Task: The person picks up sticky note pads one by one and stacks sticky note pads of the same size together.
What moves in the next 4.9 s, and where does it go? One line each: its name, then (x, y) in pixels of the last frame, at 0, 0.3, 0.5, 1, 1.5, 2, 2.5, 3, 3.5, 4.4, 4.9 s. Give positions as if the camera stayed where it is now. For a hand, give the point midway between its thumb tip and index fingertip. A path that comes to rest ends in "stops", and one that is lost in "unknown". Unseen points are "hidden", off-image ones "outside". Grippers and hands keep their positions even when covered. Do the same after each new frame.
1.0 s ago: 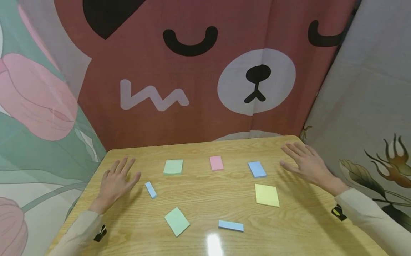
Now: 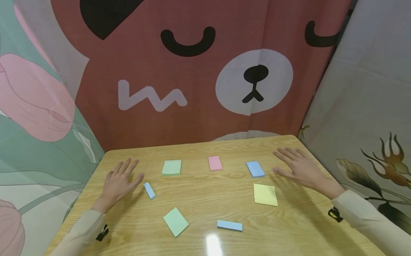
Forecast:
right hand: (277, 163) (275, 164) (275, 166) (271, 170) (267, 175) (264, 179) (262, 185) (261, 190) (262, 192) (264, 195) (265, 196)

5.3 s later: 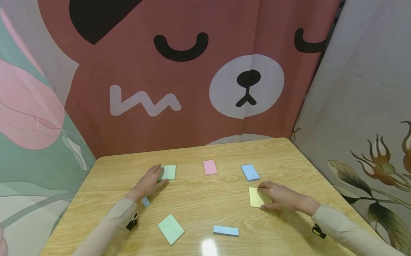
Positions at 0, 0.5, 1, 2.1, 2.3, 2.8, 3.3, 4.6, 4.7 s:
right hand: (261, 199) (260, 198) (259, 198) (260, 201) (260, 200) (261, 200) (258, 192) (254, 191) (254, 191)

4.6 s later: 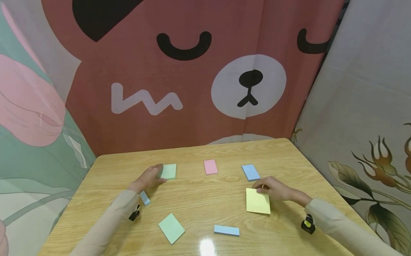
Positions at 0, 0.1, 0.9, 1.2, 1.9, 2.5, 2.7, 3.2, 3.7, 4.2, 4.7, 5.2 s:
yellow square sticky note pad: (258, 201) (258, 201) (248, 200) (240, 200) (230, 200) (219, 203) (217, 203) (209, 204) (204, 205) (201, 205) stops
right hand: (256, 191) (255, 191) (245, 190) (238, 190) (227, 191) (216, 193) (214, 194) (207, 195) (202, 196) (199, 196) (198, 198) (200, 205)

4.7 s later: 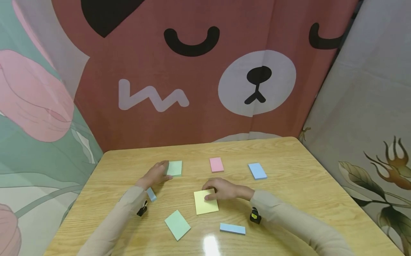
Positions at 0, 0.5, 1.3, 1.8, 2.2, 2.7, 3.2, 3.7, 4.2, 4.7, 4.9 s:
right hand: (204, 196) (206, 203) (212, 201) stops

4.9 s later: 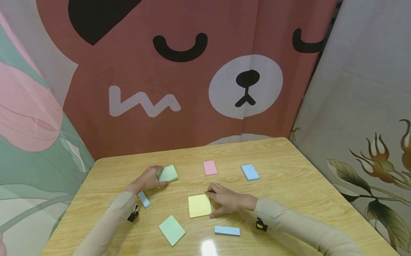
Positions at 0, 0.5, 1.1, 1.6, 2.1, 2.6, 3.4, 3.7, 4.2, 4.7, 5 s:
green square sticky note pad: (168, 174) (168, 176) (170, 177) (173, 179) (175, 182) (178, 185) (181, 188) (183, 189) (188, 193) (191, 196) (193, 198)
left hand: (168, 175) (168, 177) (170, 179) (173, 181) (175, 183) (177, 186) (181, 189) (183, 191) (187, 195) (190, 197) (193, 199)

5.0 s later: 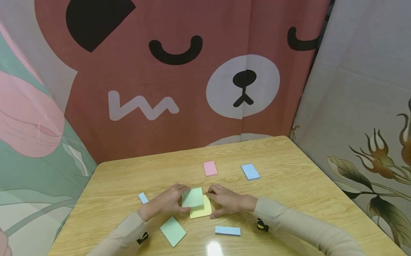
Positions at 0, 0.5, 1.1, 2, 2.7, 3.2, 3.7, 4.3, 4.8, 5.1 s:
green square sticky note pad: (193, 198) (196, 201) (197, 200) (200, 202) stops
left hand: (193, 199) (196, 201) (197, 202) (199, 204) (200, 205) stops

